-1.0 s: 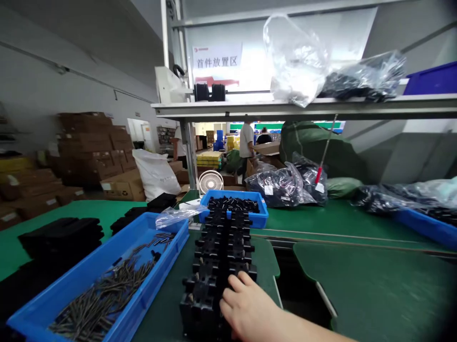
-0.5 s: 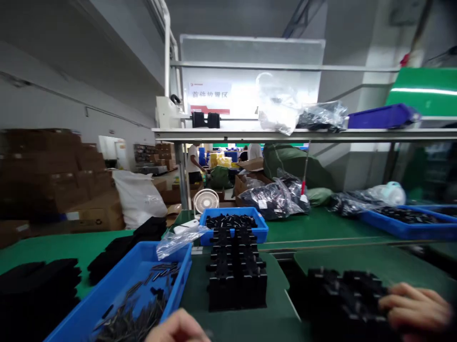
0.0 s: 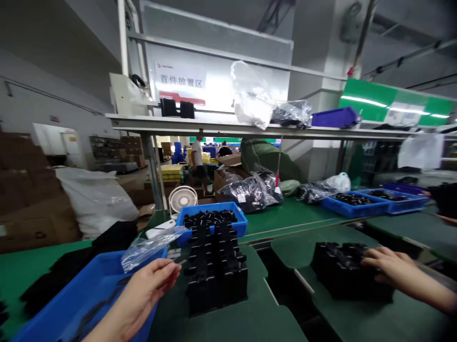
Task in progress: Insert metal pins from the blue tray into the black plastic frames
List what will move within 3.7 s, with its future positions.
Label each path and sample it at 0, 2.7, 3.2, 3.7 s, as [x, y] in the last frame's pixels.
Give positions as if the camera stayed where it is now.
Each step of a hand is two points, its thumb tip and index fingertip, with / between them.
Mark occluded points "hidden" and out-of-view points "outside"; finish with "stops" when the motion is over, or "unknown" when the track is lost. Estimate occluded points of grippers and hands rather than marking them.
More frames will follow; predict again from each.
left hand: [179, 264]/[177, 265] [112, 306]/[113, 303] outside outside
right hand: [361, 259]/[367, 261] [203, 241]/[204, 240] [205, 242]/[208, 239] [204, 243]/[208, 240]

